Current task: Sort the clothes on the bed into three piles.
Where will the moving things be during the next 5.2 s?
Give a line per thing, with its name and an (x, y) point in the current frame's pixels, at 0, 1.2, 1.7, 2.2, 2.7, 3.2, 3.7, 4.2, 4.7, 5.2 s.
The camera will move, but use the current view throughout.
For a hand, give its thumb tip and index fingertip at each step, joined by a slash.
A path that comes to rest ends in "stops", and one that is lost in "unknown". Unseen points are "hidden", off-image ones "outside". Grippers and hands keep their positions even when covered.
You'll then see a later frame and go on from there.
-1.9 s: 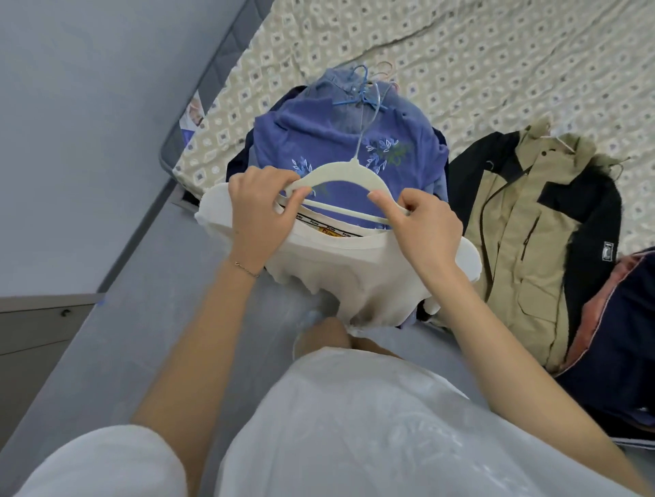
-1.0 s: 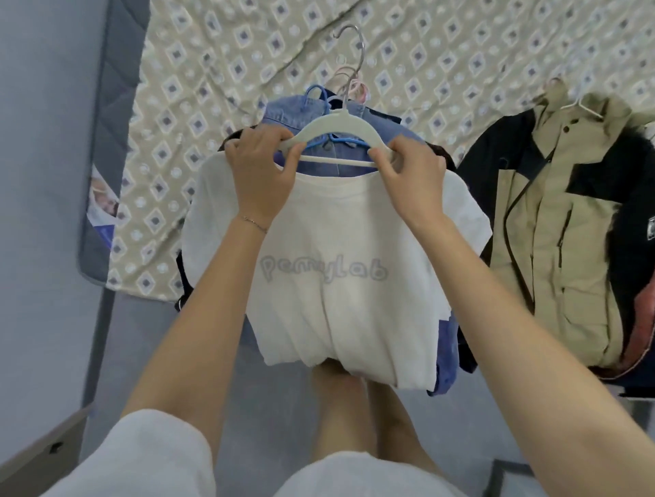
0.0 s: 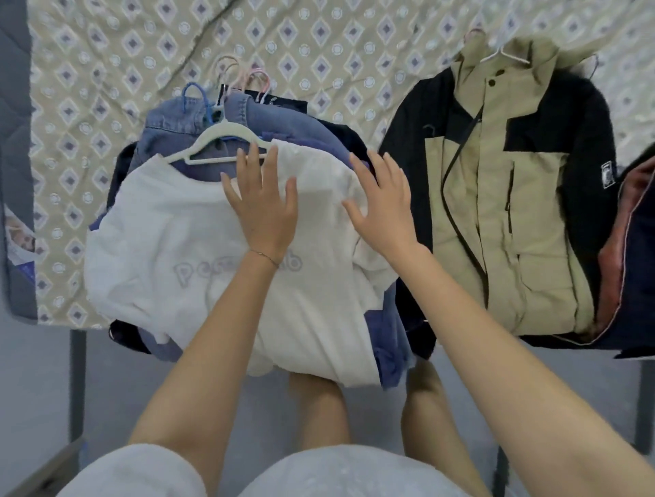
khaki and black jacket on hanger: (501, 195) (501, 195) (501, 195) (500, 192) (552, 263) outside outside outside outside outside
left hand: (288, 178)/(272, 152) (471, 154)/(456, 129) (450, 88)/(436, 69) (481, 91)/(462, 95) (544, 219)/(518, 224) outside outside outside outside outside
right hand: (348, 198)/(356, 156) (505, 155)/(531, 117) (521, 99)/(558, 59) (579, 80)/(582, 100) outside/(654, 233) outside outside outside outside outside

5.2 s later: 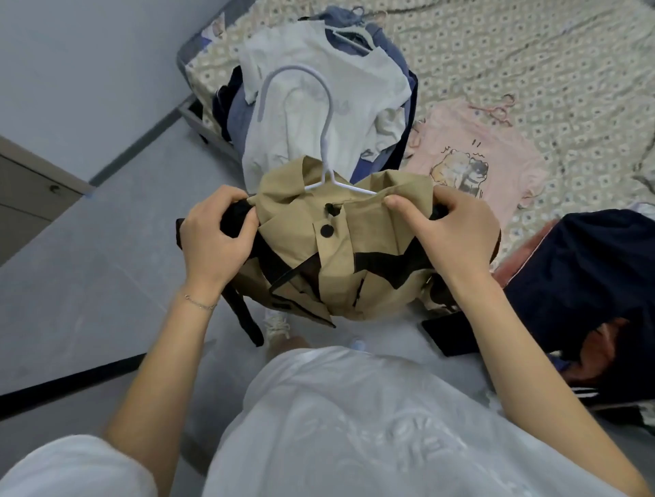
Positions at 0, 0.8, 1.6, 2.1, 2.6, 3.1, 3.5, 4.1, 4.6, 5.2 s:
khaki and black jacket on hanger: (333, 261) (259, 187) (311, 89) (319, 106) (326, 105) (316, 128) stops
left hand: (251, 206)/(248, 208) (164, 61)/(172, 62) outside outside outside (358, 27)/(365, 9) (423, 69)/(427, 53) (457, 125)/(458, 108) (460, 118)/(460, 105) (473, 109)/(466, 114)
right hand: (391, 189)/(411, 214) (258, 66)/(280, 95) outside outside/(372, 9) outside/(383, 2) (384, 49)/(405, 40) (443, 92)/(461, 84) (478, 142)/(495, 134) (499, 139)/(515, 134) (518, 134)/(516, 145)

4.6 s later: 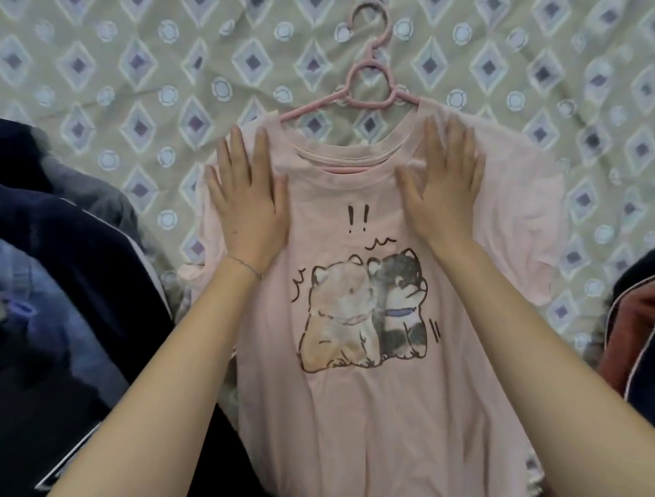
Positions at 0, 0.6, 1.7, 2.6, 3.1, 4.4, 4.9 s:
pink dog-print T-shirt on hanger: (368, 313) (377, 338) outside hidden hidden hidden outside
left hand: (277, 172)/(255, 130) (283, 165)/(276, 176) unknown
right hand: (402, 164)/(434, 120) (445, 145)/(450, 159) unknown

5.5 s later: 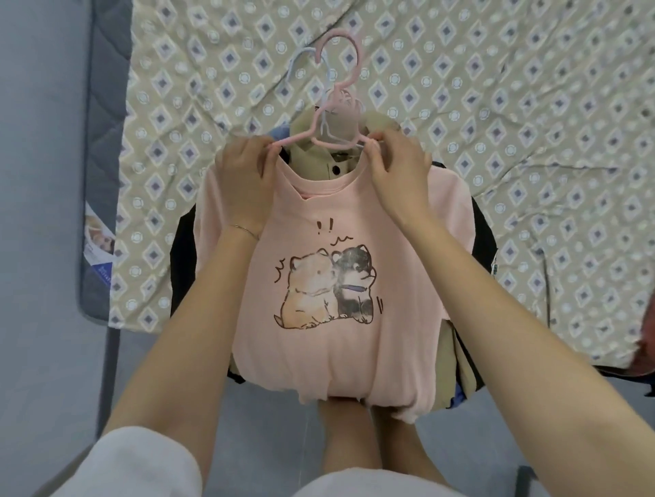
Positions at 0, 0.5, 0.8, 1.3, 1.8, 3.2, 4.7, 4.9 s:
pink dog-print T-shirt on hanger: (327, 292) (340, 334) stops
navy pants on pink hanger: (637, 382) (637, 382) (637, 382) (637, 382) (637, 382) (637, 382) outside outside
left hand: (271, 145)/(273, 150) (315, 193)/(305, 154) (378, 248)/(375, 207) (575, 366)/(581, 319) outside outside outside outside
right hand: (372, 144)/(366, 146) (373, 200)/(393, 153) (429, 254)/(462, 208) (624, 374)/outside outside outside outside outside

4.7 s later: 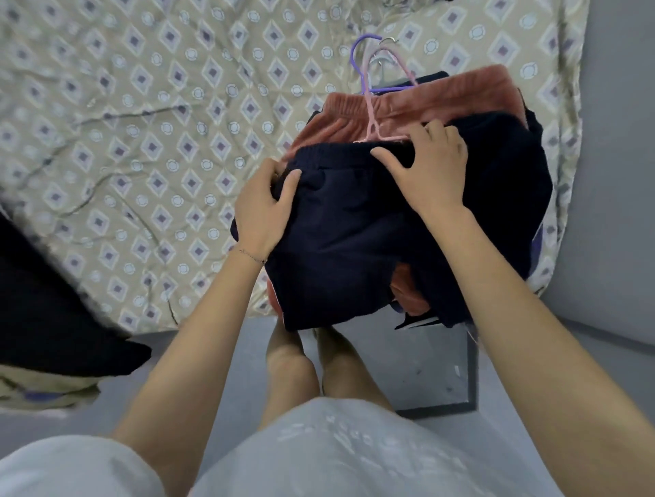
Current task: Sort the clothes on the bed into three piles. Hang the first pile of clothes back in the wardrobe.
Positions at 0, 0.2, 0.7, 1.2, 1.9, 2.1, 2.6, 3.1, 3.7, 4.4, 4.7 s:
navy pants on pink hanger: (379, 225) (371, 250) (324, 318) (175, 481) outside outside outside outside outside outside outside
left hand: (293, 170)/(283, 188) (295, 220)/(274, 220) (204, 373)/(181, 372) outside outside outside outside outside outside outside outside
right hand: (378, 146)/(412, 142) (380, 176)/(413, 184) (287, 316)/(346, 324) outside outside outside outside outside outside outside outside

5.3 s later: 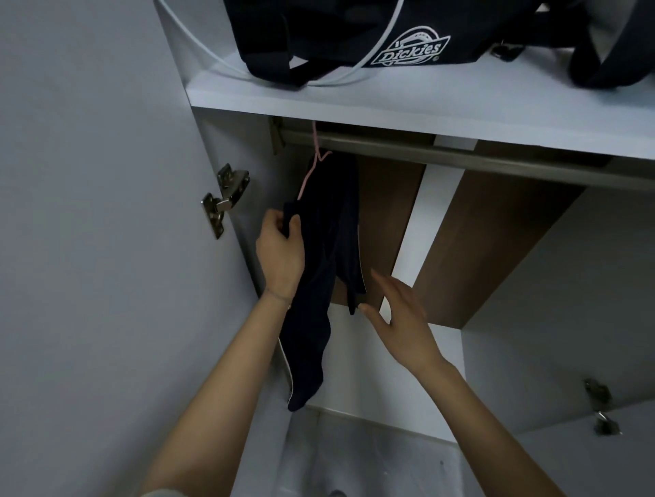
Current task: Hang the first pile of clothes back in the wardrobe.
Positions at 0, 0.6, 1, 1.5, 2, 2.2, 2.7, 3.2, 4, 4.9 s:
navy pants on pink hanger: (322, 261) (306, 281) (305, 280) (306, 275) (300, 269) (297, 260) (297, 260) (297, 260) (297, 260) hidden
left hand: (293, 216)/(294, 225) (292, 222)/(292, 229) (284, 225)/(286, 225) (281, 230)/(282, 228) (283, 261)/(276, 224) (286, 278)/(267, 240) (288, 292)/(274, 248) (341, 363)/(321, 326) outside unknown
right hand: (362, 303)/(373, 270) (374, 288)/(386, 254) (382, 288)/(394, 254) (396, 302)/(411, 268) (405, 319)/(417, 284) (412, 330)/(421, 291) (425, 352)/(434, 312) (392, 378)/(393, 331) outside unknown

